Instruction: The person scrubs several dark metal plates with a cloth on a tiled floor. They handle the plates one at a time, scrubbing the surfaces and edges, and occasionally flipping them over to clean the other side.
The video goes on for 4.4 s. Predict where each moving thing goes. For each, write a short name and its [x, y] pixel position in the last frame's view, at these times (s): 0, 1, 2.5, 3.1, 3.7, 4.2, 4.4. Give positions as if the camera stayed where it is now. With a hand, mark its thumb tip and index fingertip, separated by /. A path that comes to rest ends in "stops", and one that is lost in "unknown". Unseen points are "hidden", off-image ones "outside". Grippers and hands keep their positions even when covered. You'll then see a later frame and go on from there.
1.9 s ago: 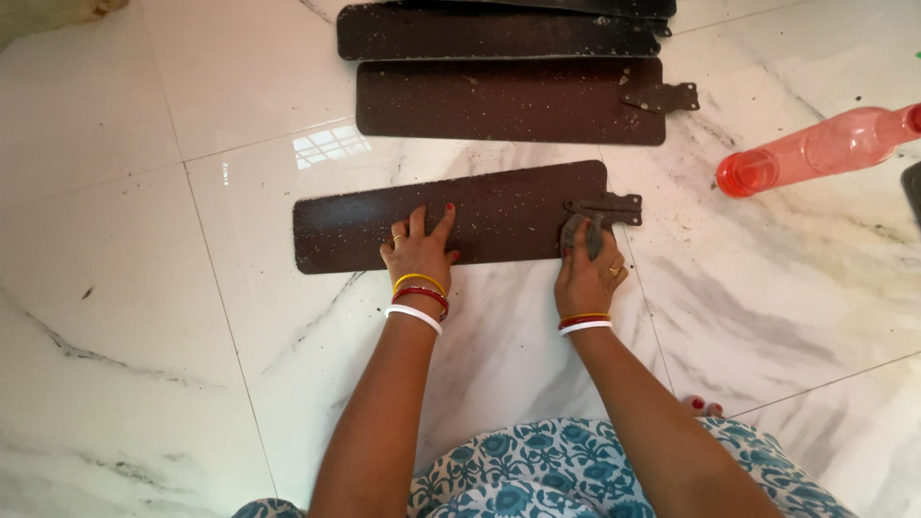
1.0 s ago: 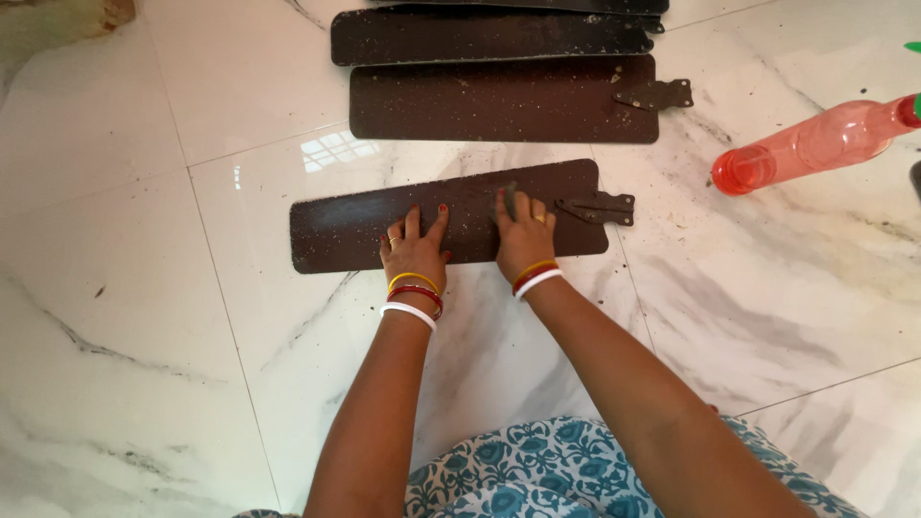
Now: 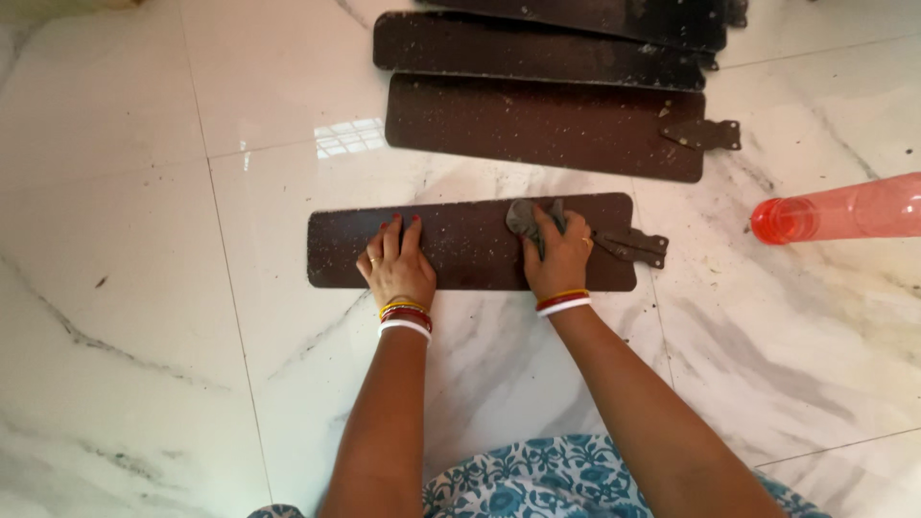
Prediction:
grey scrubbing cloth: [532, 222] [468, 234] [514, 214] [561, 210] [613, 220] [605, 205] [589, 252]
left hand: [414, 251]/[413, 220] [398, 256]/[383, 206] [474, 229]/[466, 198] stops
right hand: [523, 240]/[520, 208] [481, 250]/[452, 237] [527, 232]/[510, 203] [583, 226]/[545, 212] [613, 245]/[609, 220] [595, 227]/[605, 207] [576, 265]/[589, 246]

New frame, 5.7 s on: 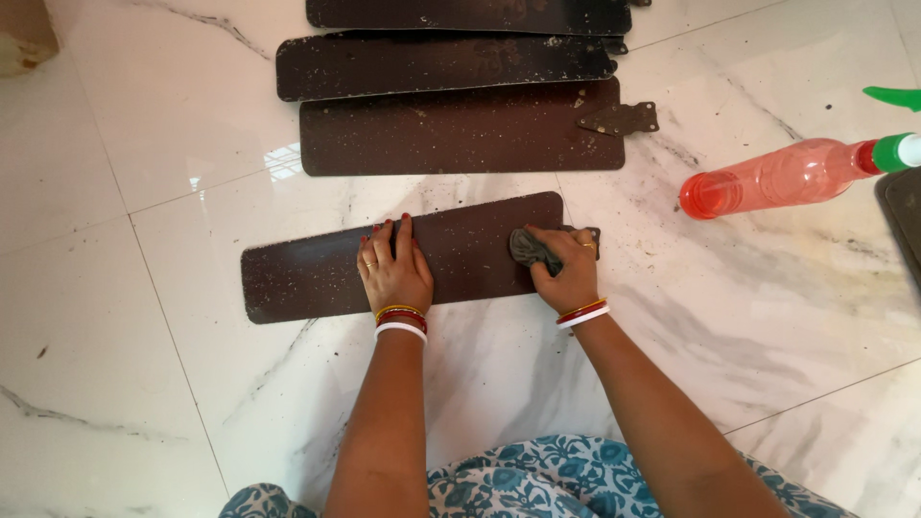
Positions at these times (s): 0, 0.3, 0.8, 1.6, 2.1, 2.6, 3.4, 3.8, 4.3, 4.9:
dark brown metal fan blade: [407, 262] [408, 263] [406, 264] [404, 258] [415, 254] [412, 255] [412, 254] [412, 255] [424, 248] [414, 250]
grey scrubbing cloth: [532, 249] [571, 218] [509, 228] [574, 235] [578, 232] [568, 215] [558, 238] [538, 245] [493, 232] [500, 260]
left hand: [413, 242]/[404, 217] [414, 244]/[405, 217] [413, 245]/[405, 219] [431, 249]/[429, 206] [542, 274]/[529, 209] [542, 270]/[538, 223] [542, 273]/[538, 222] [512, 280]/[521, 216] [492, 259]/[486, 216] [518, 289]/[531, 262]
right hand: [541, 264]/[529, 231] [572, 238]/[566, 207] [531, 241]/[507, 228] [579, 252]/[574, 226] [579, 251]/[567, 226] [568, 231]/[565, 211] [554, 260]/[545, 236] [541, 232]/[547, 207] [554, 233]/[548, 207] [542, 245]/[541, 211]

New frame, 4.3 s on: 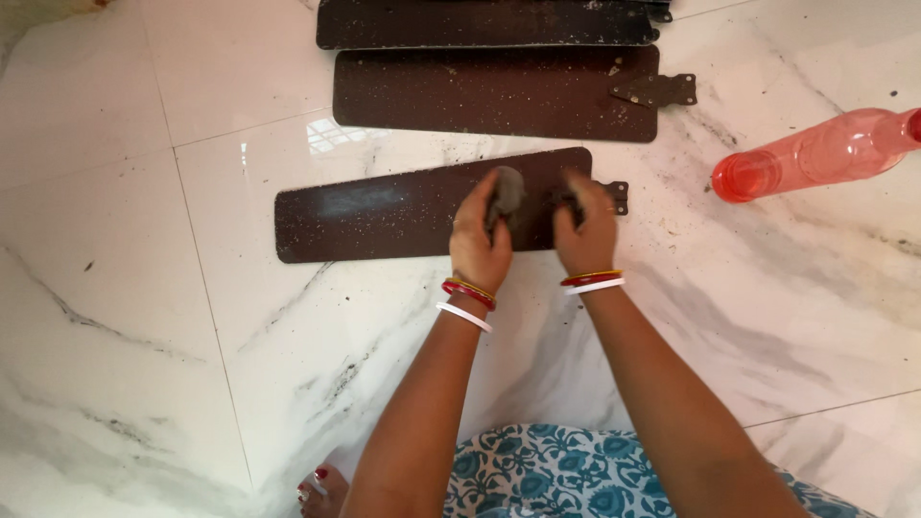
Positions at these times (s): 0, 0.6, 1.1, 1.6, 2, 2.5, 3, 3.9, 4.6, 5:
grey scrubbing cloth: [504, 197] [511, 231] [519, 194] [527, 178] [505, 182] [471, 178] [476, 182] [412, 218] [450, 214] [419, 213]
left hand: [501, 224]/[497, 180] [528, 261]/[543, 236] [540, 206]/[542, 171] [540, 190]/[554, 159] [511, 201]/[540, 173] [483, 208]/[488, 157] [486, 206]/[500, 162] [412, 246]/[427, 195] [444, 245]/[478, 202] [411, 251]/[444, 202]
right hand: [566, 204]/[564, 178] [555, 218]/[557, 183] [555, 223]/[563, 184] [559, 221]/[569, 194] [560, 220]/[568, 196] [563, 217]/[568, 191] [566, 221]/[554, 182] [497, 259]/[486, 202] stops

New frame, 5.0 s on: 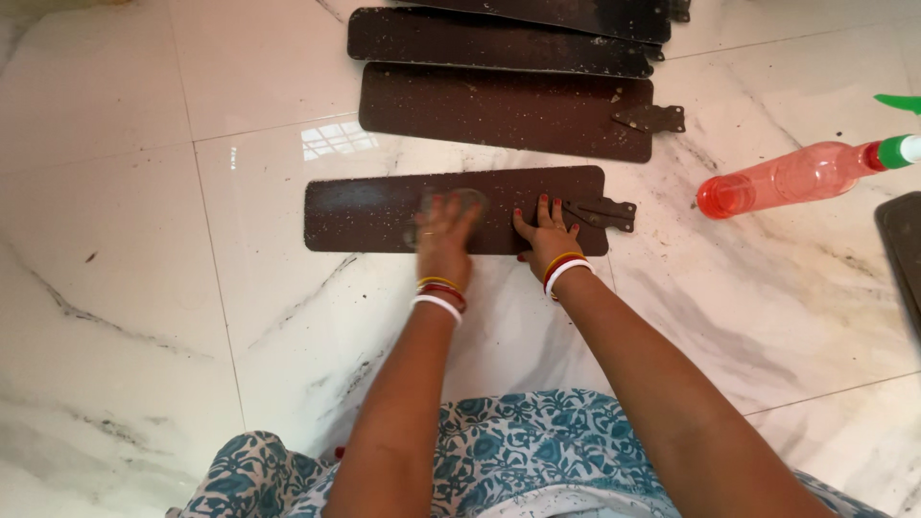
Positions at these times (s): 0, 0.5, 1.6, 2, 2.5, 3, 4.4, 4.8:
dark brown metal fan blade: [455, 213] [460, 215] [469, 211] [471, 213] [475, 217] [462, 221] [465, 216] [465, 210]
grey scrubbing cloth: [452, 214] [452, 216] [410, 217] [362, 214] [356, 215] [340, 203] [464, 191] [444, 182]
left hand: [442, 249]/[475, 206] [460, 238]/[474, 208] [416, 249]/[429, 202] [368, 249]/[373, 198] [360, 246]/[365, 202] [348, 233]/[350, 188] [459, 223]/[476, 183] [451, 216]/[458, 168]
right hand: [521, 262]/[513, 214] [508, 252]/[502, 216] [464, 255]/[455, 225] [466, 271]/[444, 231] [472, 269]/[452, 240] [465, 270]/[444, 253] [497, 256]/[494, 223] [537, 248]/[538, 217]

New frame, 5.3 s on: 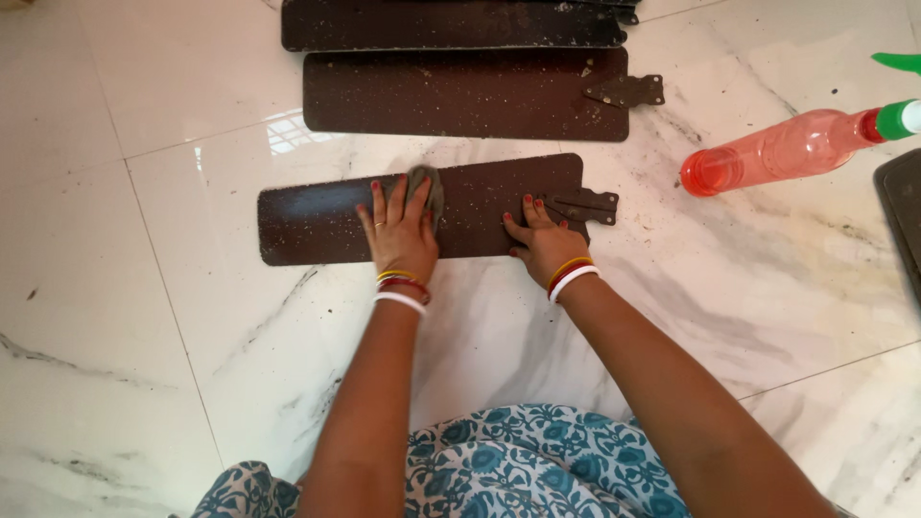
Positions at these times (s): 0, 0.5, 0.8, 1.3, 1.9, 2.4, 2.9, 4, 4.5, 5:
dark brown metal fan blade: [424, 214] [428, 214] [422, 215] [432, 210] [444, 213] [446, 213] [446, 215] [429, 210] [421, 211] [419, 211]
grey scrubbing cloth: [419, 193] [448, 188] [450, 199] [383, 200] [402, 219] [342, 216] [316, 229] [333, 218] [363, 215] [397, 222]
left hand: [438, 214]/[435, 178] [441, 208]/[463, 178] [459, 224]/[459, 188] [391, 240]/[391, 192] [389, 251]/[404, 204] [353, 259]/[355, 205] [332, 269]/[330, 217] [335, 249]/[345, 207] [361, 256]/[378, 208] [386, 257]/[408, 215]
right hand: [512, 252]/[503, 218] [513, 254]/[504, 218] [512, 254]/[501, 219] [458, 254]/[452, 208] [441, 259]/[430, 222] [447, 263]/[430, 226] [440, 271]/[423, 228] [481, 253]/[469, 220] [495, 259]/[470, 224] [494, 264]/[467, 226]

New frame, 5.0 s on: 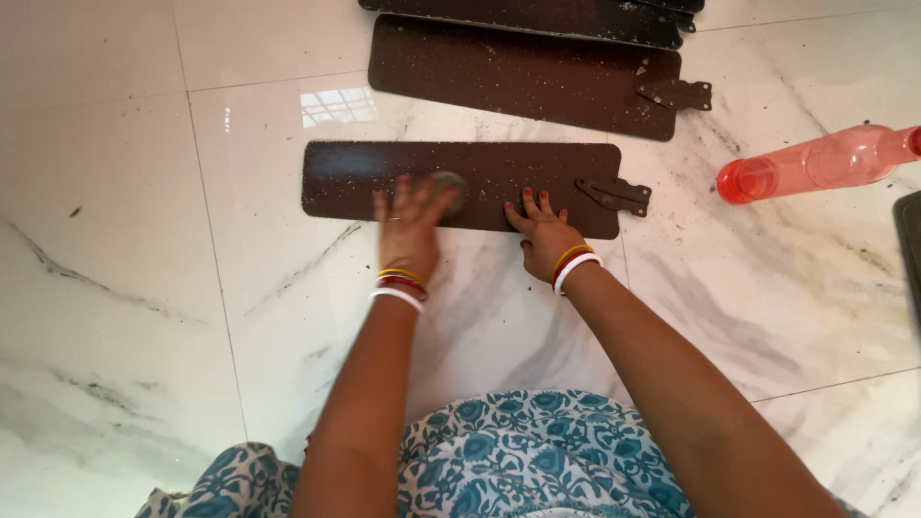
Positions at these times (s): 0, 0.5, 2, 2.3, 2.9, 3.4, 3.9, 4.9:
dark brown metal fan blade: [460, 186] [467, 191] [430, 187] [428, 186] [430, 188] [439, 172] [456, 170] [449, 173]
grey scrubbing cloth: [437, 194] [482, 196] [500, 156] [574, 163] [511, 185] [541, 169] [555, 168] [584, 218]
left hand: [423, 227]/[449, 188] [458, 228]/[490, 189] [493, 195]/[514, 147] [552, 194]/[583, 159] [489, 207]/[522, 182] [522, 191]/[549, 171] [533, 183]/[560, 158] [549, 230]/[583, 219]
right hand: [528, 245]/[505, 206] [530, 239]/[519, 205] [525, 250]/[519, 215] [527, 249]/[523, 227] [611, 210]/[623, 204] [618, 171]/[617, 165] [633, 167]/[626, 160] [623, 174]/[611, 171]

